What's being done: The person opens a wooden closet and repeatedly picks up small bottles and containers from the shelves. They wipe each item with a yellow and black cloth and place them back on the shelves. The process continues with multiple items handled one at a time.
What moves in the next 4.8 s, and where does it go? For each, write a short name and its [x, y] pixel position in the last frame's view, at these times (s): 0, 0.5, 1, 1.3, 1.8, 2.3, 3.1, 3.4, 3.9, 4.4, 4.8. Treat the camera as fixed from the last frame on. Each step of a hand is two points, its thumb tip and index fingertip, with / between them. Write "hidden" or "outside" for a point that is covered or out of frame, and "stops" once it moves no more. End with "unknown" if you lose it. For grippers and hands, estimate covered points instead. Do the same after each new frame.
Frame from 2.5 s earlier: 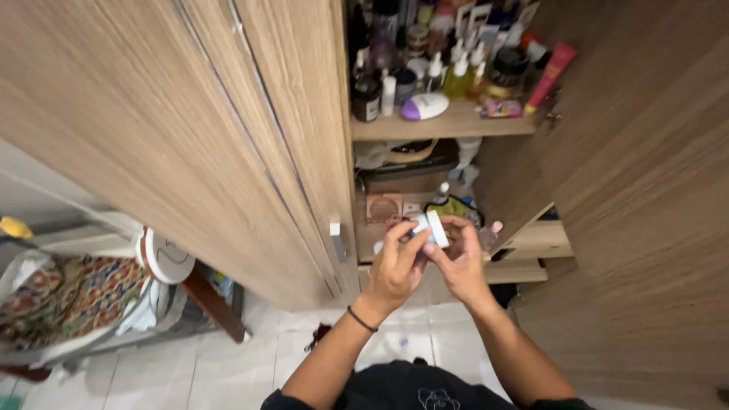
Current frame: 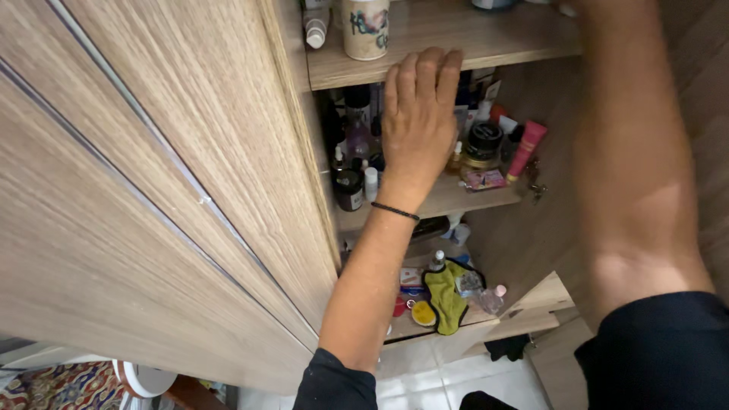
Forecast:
yellow and black cloth: [449, 295] [449, 295] [449, 295] [449, 295] [449, 295] [420, 294] [457, 340] [456, 402] [445, 378] [403, 399] outside
small white jar: [374, 326] [374, 326] [374, 326] [374, 326] [374, 326] [374, 326] [374, 326] [374, 326] [387, 332] [397, 367] [376, 382]
left hand: [439, 95]/[452, 51] [441, 98]/[449, 52] [445, 107]/[449, 53] [427, 290]/[428, 272] [377, 376]/[377, 362] [369, 396]/[365, 380] [395, 340]/[373, 309] [382, 333]/[368, 305] [398, 336]/[383, 317] [410, 382]/[398, 347] [394, 386]/[381, 358]

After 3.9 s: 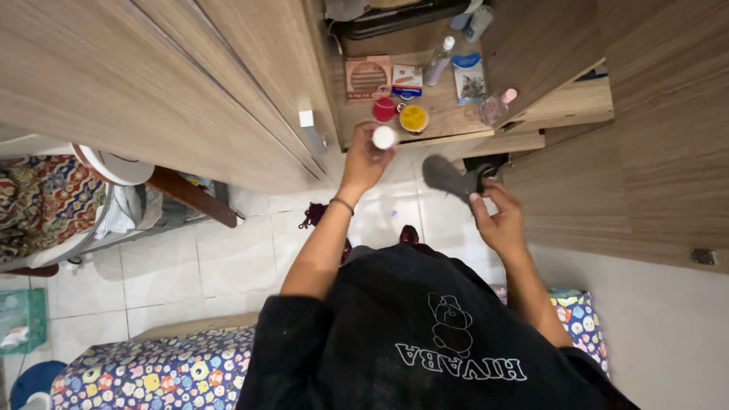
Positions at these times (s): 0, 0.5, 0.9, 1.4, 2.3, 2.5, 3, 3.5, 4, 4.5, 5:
yellow and black cloth: [459, 180] [396, 196] [305, 212] [204, 261] [226, 320] [208, 340] hidden hidden hidden hidden [311, 244]
small white jar: [384, 139] [389, 172] [359, 185] [353, 173] [383, 184] [383, 185] [371, 187] [361, 193] [365, 192] [378, 197] [368, 192]
left hand: [395, 146]/[380, 125] [405, 189]/[395, 153] [386, 192]/[374, 160] [383, 176]/[367, 145] [399, 188]/[396, 155] [396, 190]/[389, 162] [395, 191]/[382, 153] [381, 185]/[378, 164] [397, 199]/[384, 152] [401, 210]/[387, 170] [391, 199]/[383, 159]
right hand: [473, 193]/[478, 195] [463, 188]/[460, 179] [399, 207]/[398, 177] [406, 198]/[400, 175] [423, 186]/[422, 155] [424, 160]/[422, 145] [424, 161]/[421, 141] [404, 186]/[407, 144] [421, 176]/[418, 158] [423, 170]/[420, 159] [415, 185]/[404, 181]

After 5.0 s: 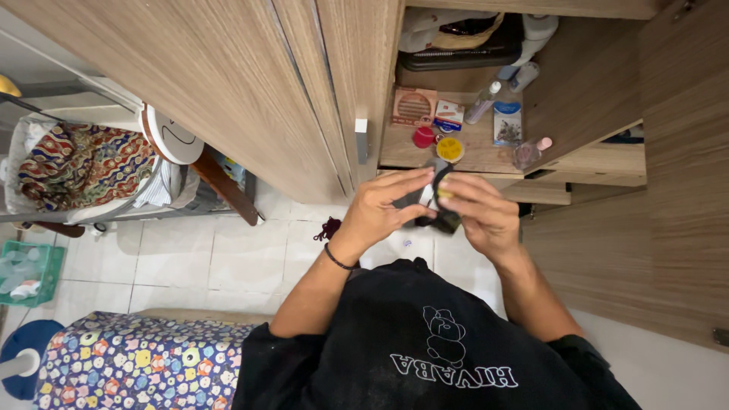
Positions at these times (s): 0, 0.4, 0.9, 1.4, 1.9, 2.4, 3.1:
yellow and black cloth: [440, 203] [440, 227] [443, 169] [434, 205] [450, 203] [445, 198] [441, 206]
small white jar: [427, 196] [455, 196] [451, 188] [447, 180] stops
left hand: [431, 213]/[432, 175] [438, 206]/[447, 184] [435, 209]/[430, 171] [447, 203]/[434, 151] [451, 206]/[445, 163] [452, 202]/[449, 159] [455, 201]/[447, 159]
right hand: [455, 205]/[447, 199] [454, 191]/[447, 182] [452, 197]/[443, 191] [468, 191]/[473, 168] [460, 192]/[469, 166] [458, 187]/[458, 169] [457, 184]/[458, 167]

